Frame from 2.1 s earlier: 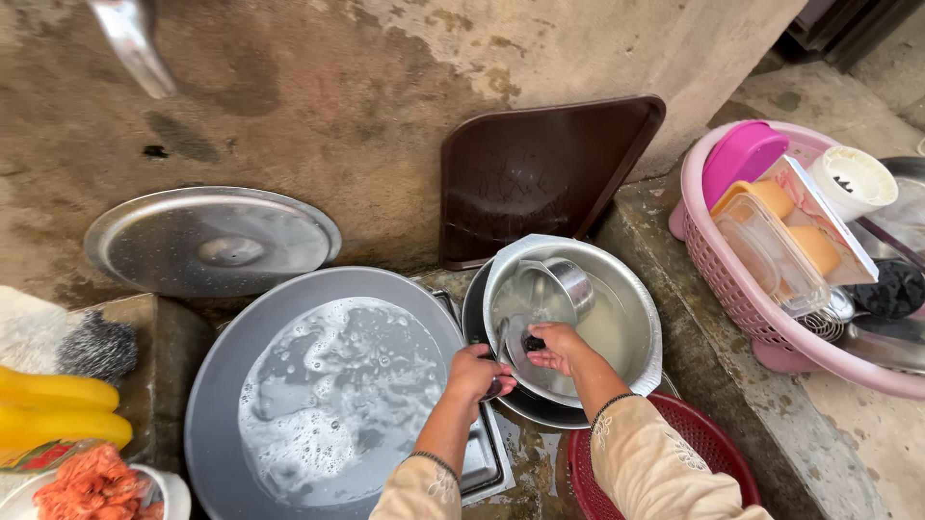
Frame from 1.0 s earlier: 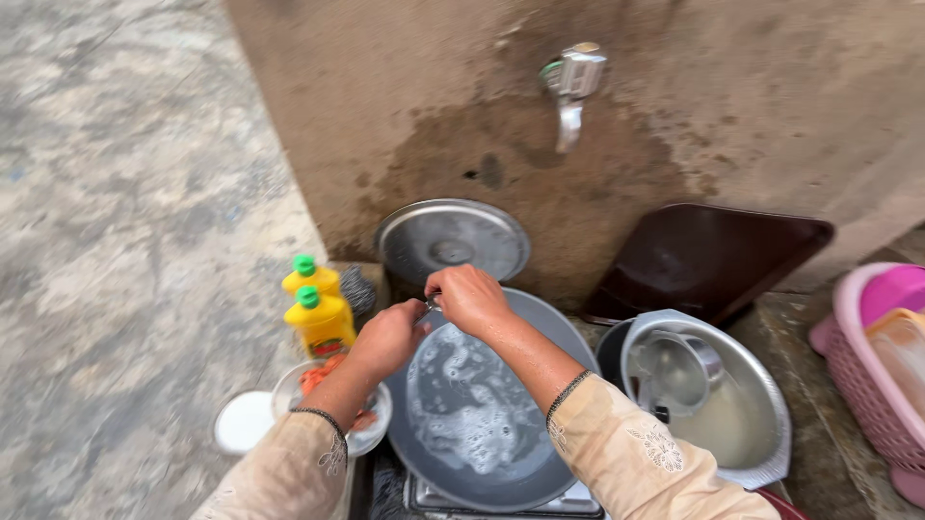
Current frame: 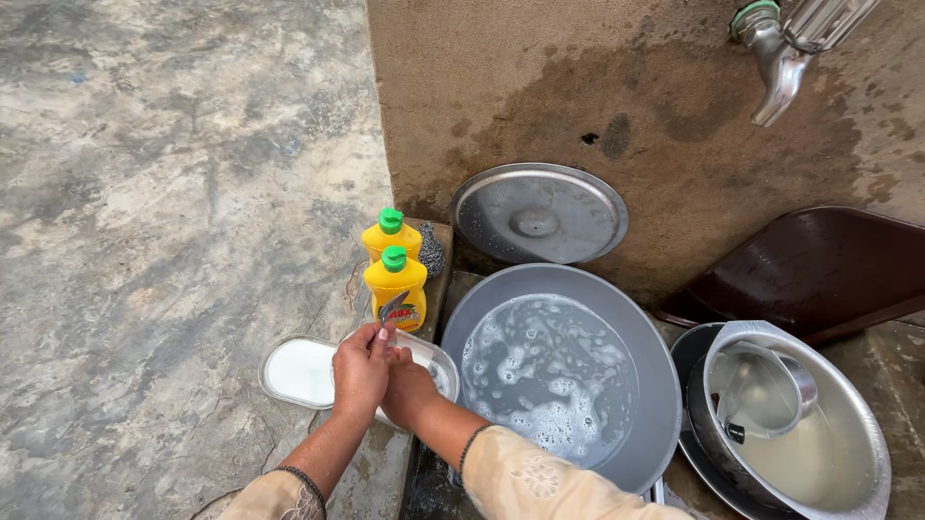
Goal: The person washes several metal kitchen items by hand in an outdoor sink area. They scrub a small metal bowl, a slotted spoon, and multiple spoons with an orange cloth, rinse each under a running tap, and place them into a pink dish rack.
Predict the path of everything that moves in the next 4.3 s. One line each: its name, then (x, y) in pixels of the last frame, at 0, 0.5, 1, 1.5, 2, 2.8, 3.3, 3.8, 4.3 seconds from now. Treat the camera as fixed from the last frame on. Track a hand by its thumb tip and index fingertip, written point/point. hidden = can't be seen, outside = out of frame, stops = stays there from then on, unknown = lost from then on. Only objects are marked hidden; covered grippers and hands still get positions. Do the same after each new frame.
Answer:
long metal spoon: (389, 312) (423, 273) (521, 289) (619, 304) (603, 282) (577, 245) (547, 240) (471, 236) (646, 251)
orange cloth: (422, 319) (466, 282) (588, 274) (694, 261) (616, 286) (604, 327) (574, 327) (432, 357) (409, 367)
chrome tap knob: (827, 20) (827, 20) (827, 20) (827, 20) (827, 20) (827, 20) (827, 20) (827, 20) (844, 10)
left hand: (384, 331)/(388, 327) (425, 293)/(436, 307) (567, 315)/(575, 314) (596, 329)/(599, 337) (614, 255)/(630, 267) (602, 237)/(598, 252) (568, 228)/(572, 233) (497, 168)/(502, 179) (706, 178)/(702, 199)
right hand: (383, 384)/(380, 359) (482, 266)/(470, 257) (590, 274)/(586, 268) (704, 258)/(697, 252) (620, 283)/(612, 277) (608, 326)/(603, 321) (582, 329)/(580, 320) (437, 360)/(439, 341) outside

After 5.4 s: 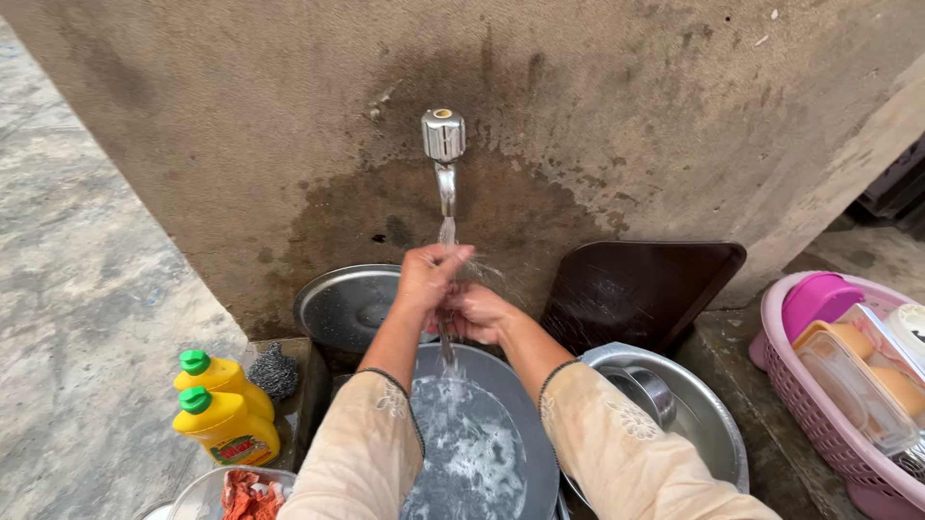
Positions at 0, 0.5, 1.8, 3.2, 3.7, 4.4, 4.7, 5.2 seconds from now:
long metal spoon: (445, 326) (454, 327) (428, 289) (849, 261) outside outside (906, 465) (906, 465)
left hand: (463, 251)/(467, 253) (453, 258)/(453, 266) (415, 191)/(409, 206) (821, 345)/(826, 303) outside (833, 475)/(824, 454) (711, 403)/(705, 397) (613, 404)/(601, 390)
right hand: (433, 296)/(425, 298) (439, 296)/(434, 279) (420, 293)/(419, 299) (832, 265)/(826, 251) outside outside (860, 354)/(845, 347) (590, 416)/(595, 399)

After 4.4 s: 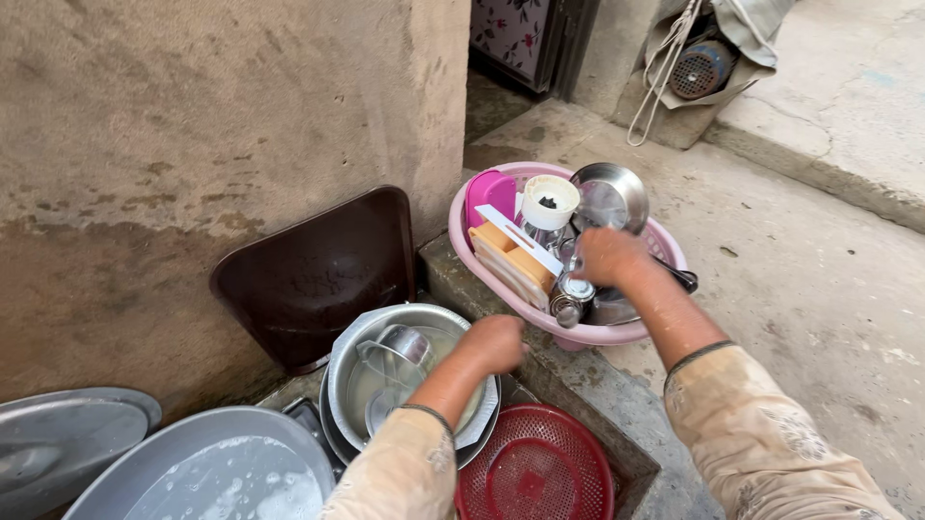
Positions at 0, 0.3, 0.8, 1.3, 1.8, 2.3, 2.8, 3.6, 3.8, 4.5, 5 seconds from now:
long metal spoon: (572, 269) (567, 311) stops
bunch of metal spoons: hidden hidden hidden hidden (401, 411) (339, 388) (302, 391) (227, 369) (164, 426) outside outside
left hand: (526, 349)/(520, 333) (436, 336)/(434, 331) (369, 382)/(358, 372) (350, 409)/(344, 399) (353, 403)/(346, 393) (333, 375)/(343, 377) (314, 396)/(324, 400) (242, 371)/(248, 368) (184, 431)/(193, 433) outside outside
right hand: (575, 278)/(592, 259) (483, 249)/(475, 247) (377, 392)/(380, 371) (371, 390)/(390, 396) (381, 396)/(380, 393) (344, 371)/(334, 364) (383, 431)/(367, 427) (265, 417)/(256, 415) (182, 451)/(173, 450) outside outside

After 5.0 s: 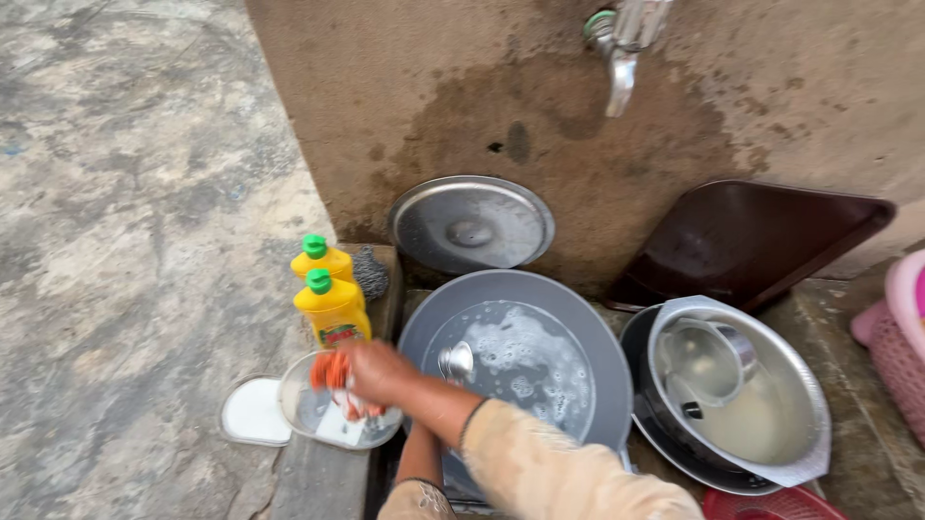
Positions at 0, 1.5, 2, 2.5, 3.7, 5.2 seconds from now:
orange cloth: (338, 381) (598, 271) (594, 242) (558, 286) (516, 279) (343, 389)
bunch of metal spoons: (457, 363) (574, 284) (580, 301) (572, 330) (479, 300) (486, 287)
left hand: (445, 364)/(452, 369) (575, 310)/(580, 303) (577, 319)/(581, 332) (583, 333)/(583, 336) (484, 273)/(516, 259) (504, 290)/(512, 284)
right hand: (347, 387)/(340, 362) (592, 283)/(579, 272) (597, 268)/(614, 263) (579, 316)/(570, 294) (532, 304)/(548, 323) (460, 182)/(466, 185)

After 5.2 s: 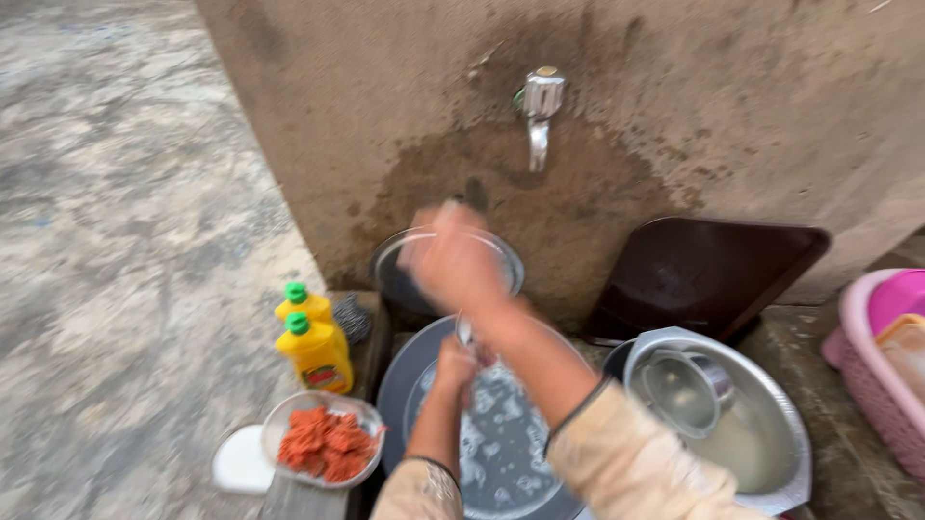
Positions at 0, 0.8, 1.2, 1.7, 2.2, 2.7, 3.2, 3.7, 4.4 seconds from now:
bunch of metal spoons: (465, 331) (515, 261) (523, 266) (517, 255) (510, 252) (513, 265) (528, 271) (519, 270) (547, 278)
left hand: (482, 333)/(490, 326) (533, 281)/(541, 266) (540, 276)/(540, 269) (523, 277)/(530, 272) (520, 264)/(524, 263) (522, 255)/(536, 266) (539, 294)/(554, 286) (522, 282)/(535, 280) (566, 281)/(573, 273)
right hand: (421, 235)/(428, 237) (508, 243)/(506, 236) (507, 256)/(510, 252) (501, 265)/(500, 251) (505, 259)/(494, 239) (505, 243)/(504, 234) (568, 128)/(557, 114) (528, 102)/(550, 80) (590, 281)/(581, 235)

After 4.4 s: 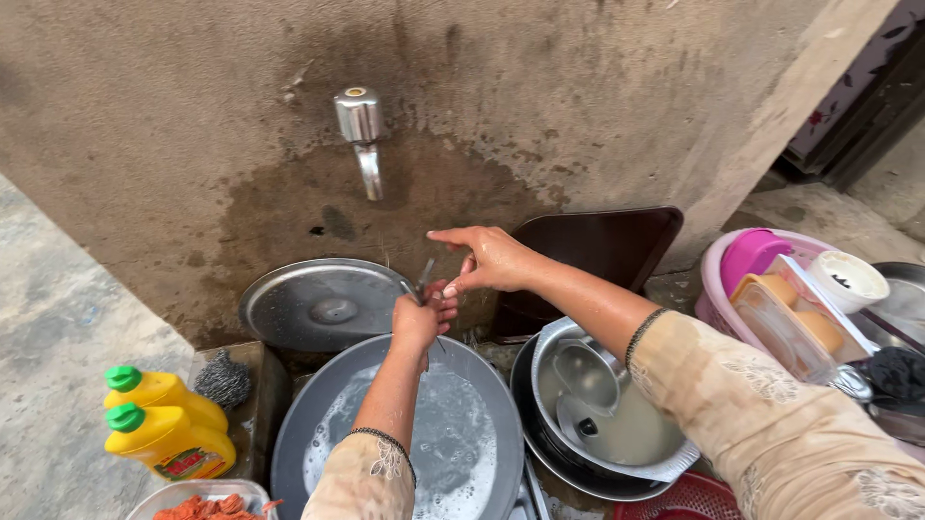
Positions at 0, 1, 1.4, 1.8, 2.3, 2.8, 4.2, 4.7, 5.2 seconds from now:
bunch of metal spoons: (422, 293) (580, 281) (635, 266) (868, 286) (892, 363) hidden hidden hidden hidden
left hand: (441, 292)/(448, 282) (605, 292)/(599, 291) (652, 276)/(649, 269) (770, 356)/(742, 324) (830, 409)/(809, 389) (794, 405)/(778, 392) (530, 385)/(532, 379) (538, 386)/(540, 382) (534, 391)/(535, 384)
right hand: (453, 295)/(440, 246) (582, 259)/(587, 245) (651, 239)/(648, 226) (883, 267)/(901, 245) (915, 383)/outside (854, 394)/(884, 372) (600, 425)/(595, 419) (563, 428)/(547, 422) (556, 403)/(555, 399)

